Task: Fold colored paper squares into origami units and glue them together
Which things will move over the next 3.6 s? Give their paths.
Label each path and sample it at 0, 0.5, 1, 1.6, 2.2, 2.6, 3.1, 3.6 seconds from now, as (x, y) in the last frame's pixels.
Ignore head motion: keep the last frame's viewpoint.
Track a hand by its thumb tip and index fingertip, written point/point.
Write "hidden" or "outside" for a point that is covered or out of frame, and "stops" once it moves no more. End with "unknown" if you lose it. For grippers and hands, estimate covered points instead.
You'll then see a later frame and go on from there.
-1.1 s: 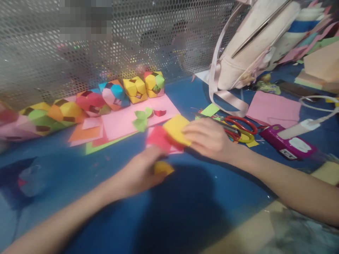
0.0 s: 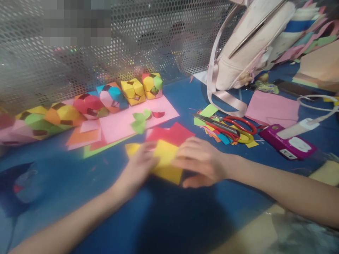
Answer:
yellow paper square: (166, 162) (173, 164) (175, 168) (173, 172) (175, 172) (174, 172) (177, 168) (177, 164)
left hand: (160, 157)/(156, 146) (162, 157)/(157, 144) (162, 164)/(165, 162) (166, 165)/(172, 167) (164, 170)/(167, 172) (162, 166)/(169, 157) (161, 162)/(157, 145) (164, 166)/(165, 149)
right hand: (179, 186)/(173, 166) (181, 158)/(169, 148) (187, 160)/(169, 149) (178, 161)/(164, 156) (193, 161)/(178, 156) (181, 163)/(170, 160) (184, 162)/(175, 152) (183, 159)/(173, 152)

